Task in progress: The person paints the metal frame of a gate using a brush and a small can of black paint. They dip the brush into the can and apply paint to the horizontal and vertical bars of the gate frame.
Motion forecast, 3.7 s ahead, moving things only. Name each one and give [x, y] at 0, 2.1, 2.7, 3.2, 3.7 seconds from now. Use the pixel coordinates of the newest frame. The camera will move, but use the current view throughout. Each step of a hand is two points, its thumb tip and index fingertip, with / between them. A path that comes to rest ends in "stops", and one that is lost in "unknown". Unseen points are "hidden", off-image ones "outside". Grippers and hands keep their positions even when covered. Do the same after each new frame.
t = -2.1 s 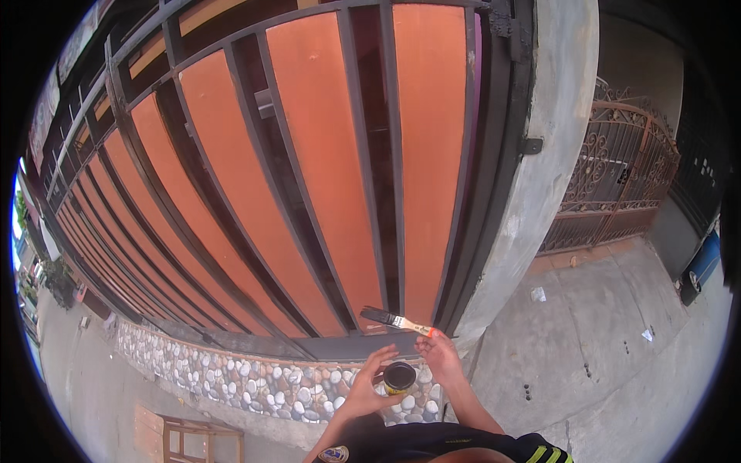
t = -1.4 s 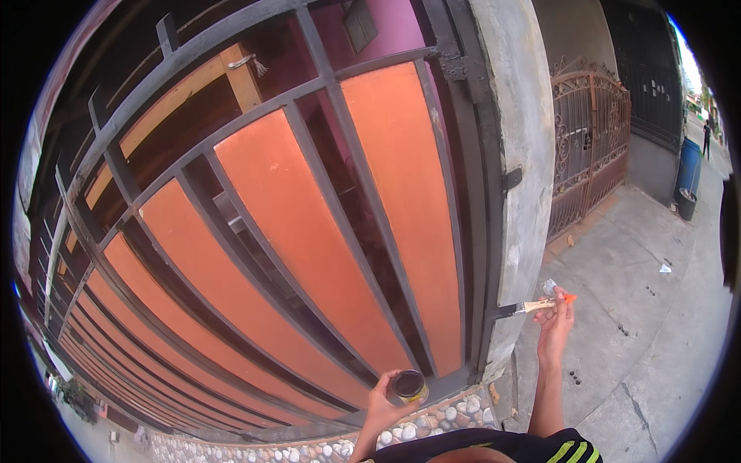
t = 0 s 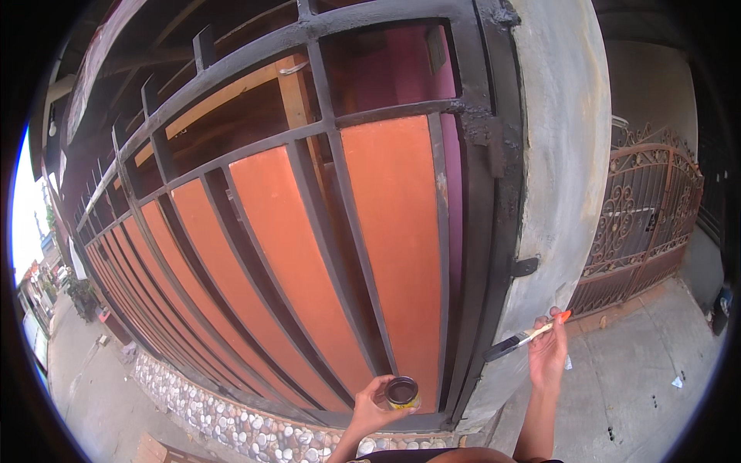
wooden paintbrush with orange tip: [527, 337] [603, 198] [547, 79] [456, 211] [355, 218]
small yellow can of black paint: [402, 394] [358, 317] [363, 312] [350, 304] [361, 296]
left hand: [414, 409]/[397, 379] [362, 342]/[360, 294] [365, 337]/[368, 293] [346, 334]/[359, 278] [355, 324]/[369, 274]
right hand: [563, 318]/[554, 312] [622, 121]/[601, 113] [566, 16]/[534, 3] [456, 49]/[454, 56] [357, 153]/[368, 150]

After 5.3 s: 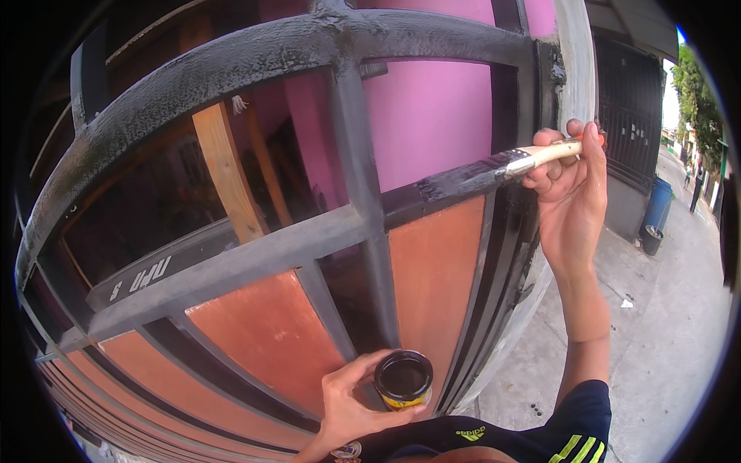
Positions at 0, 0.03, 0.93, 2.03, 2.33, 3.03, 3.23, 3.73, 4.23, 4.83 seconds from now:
wooden paintbrush with orange tip: [515, 163] [510, 156] [490, 119] [522, 134] [524, 106] [562, 103] [540, 126] [576, 133] [545, 138] [580, 138]
small yellow can of black paint: [404, 380] [403, 379] hidden [402, 387] [403, 386] [406, 390] [404, 390] [404, 388] [401, 383] [382, 380]
right hand: [601, 132]/[565, 124] [598, 124]/[561, 117] [547, 60]/[516, 61] [571, 64]/[550, 71] [575, 47]/[556, 54] [597, 45]/[581, 49] [574, 59]/[562, 65] [629, 77]/[609, 79] [614, 90]/[590, 84] [669, 96]/[640, 94]

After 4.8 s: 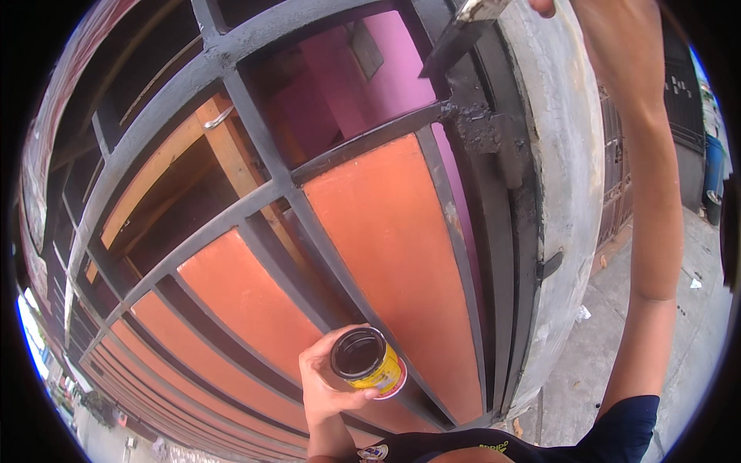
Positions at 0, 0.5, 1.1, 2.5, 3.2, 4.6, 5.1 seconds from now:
wooden paintbrush with orange tip: [472, 16] [442, 13] [381, 13] [152, 154] hidden [503, 184] [502, 173]
small yellow can of black paint: [367, 361] [334, 403] [321, 414] [306, 427] [299, 441] outside outside
left hand: [378, 392]/[362, 329] [352, 425]/[322, 373] [333, 434]/[309, 380] [317, 447]/[290, 405] [308, 460]/[277, 400] outside outside

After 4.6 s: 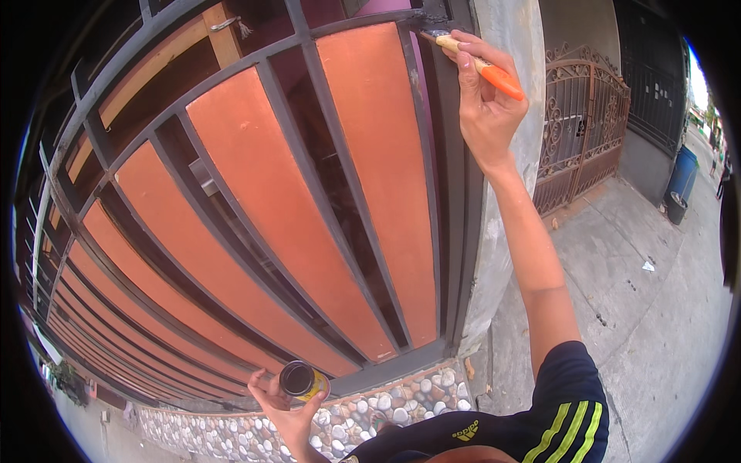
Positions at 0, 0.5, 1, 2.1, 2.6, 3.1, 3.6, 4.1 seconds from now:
wooden paintbrush with orange tip: [454, 46] [453, 39] [448, 64] [459, 199] [506, 120] [462, 254] [465, 213] [460, 227]
small yellow can of black paint: [302, 382] [309, 377] [310, 375] [325, 376] [328, 377] [333, 382] [334, 385] [339, 383]
left hand: [323, 393]/[264, 369] [331, 389]/[272, 364] [332, 386]/[273, 362] [346, 388]/[284, 361] [350, 389]/[286, 361] [355, 395]/[290, 365] [358, 399]/[292, 369] [360, 398]/[297, 365]
right hand: [458, 54]/[461, 45] [457, 46]/[460, 39] [461, 71]/[464, 67] [466, 195]/[469, 193] [478, 104]/[477, 99] [464, 252]/[467, 251] [466, 216]/[470, 214] [460, 225]/[465, 225]

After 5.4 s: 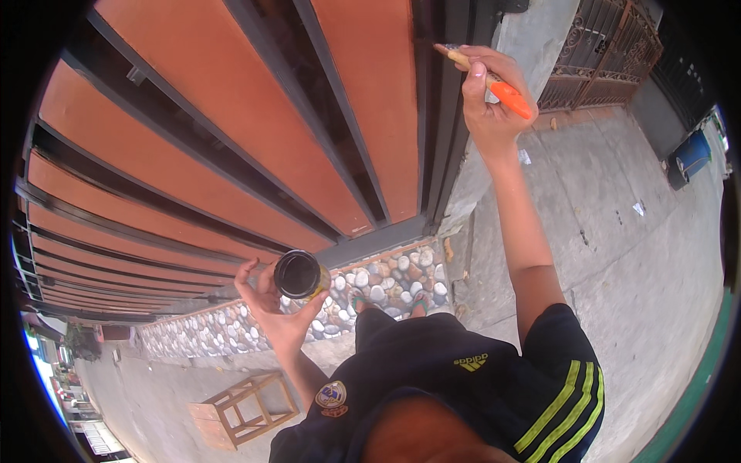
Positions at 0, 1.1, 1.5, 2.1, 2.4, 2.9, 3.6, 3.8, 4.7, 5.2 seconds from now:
wooden paintbrush with orange tip: [462, 60] [446, 160] [449, 153] [441, 142] [447, 150] [445, 137] [453, 136] [447, 119] [450, 147] [440, 151]
right hand: [464, 63]/[469, 61] [444, 157]/[450, 157] [451, 151]/[457, 149] [442, 143]/[448, 142] [450, 148]/[455, 146] [451, 135]/[456, 133] [455, 130]/[460, 129] [453, 118]/[456, 117] [453, 153]/[457, 149] [444, 155]/[446, 153]

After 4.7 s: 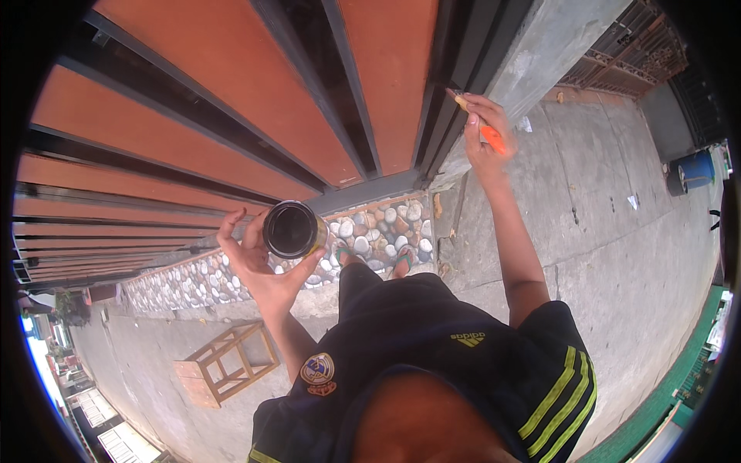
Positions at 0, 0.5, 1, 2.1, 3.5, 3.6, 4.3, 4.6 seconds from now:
wooden paintbrush with orange tip: [463, 104] [450, 107] [456, 113] [473, 76] [468, 92] [486, 51] [508, 8] [486, 44]
right hand: [466, 111]/[471, 108] [454, 112]/[457, 110] [457, 118]/[459, 116] [475, 82]/[478, 77] [472, 92]/[476, 91] [494, 52]/[497, 51] [515, 9]/[519, 9] [499, 58]/[500, 52]

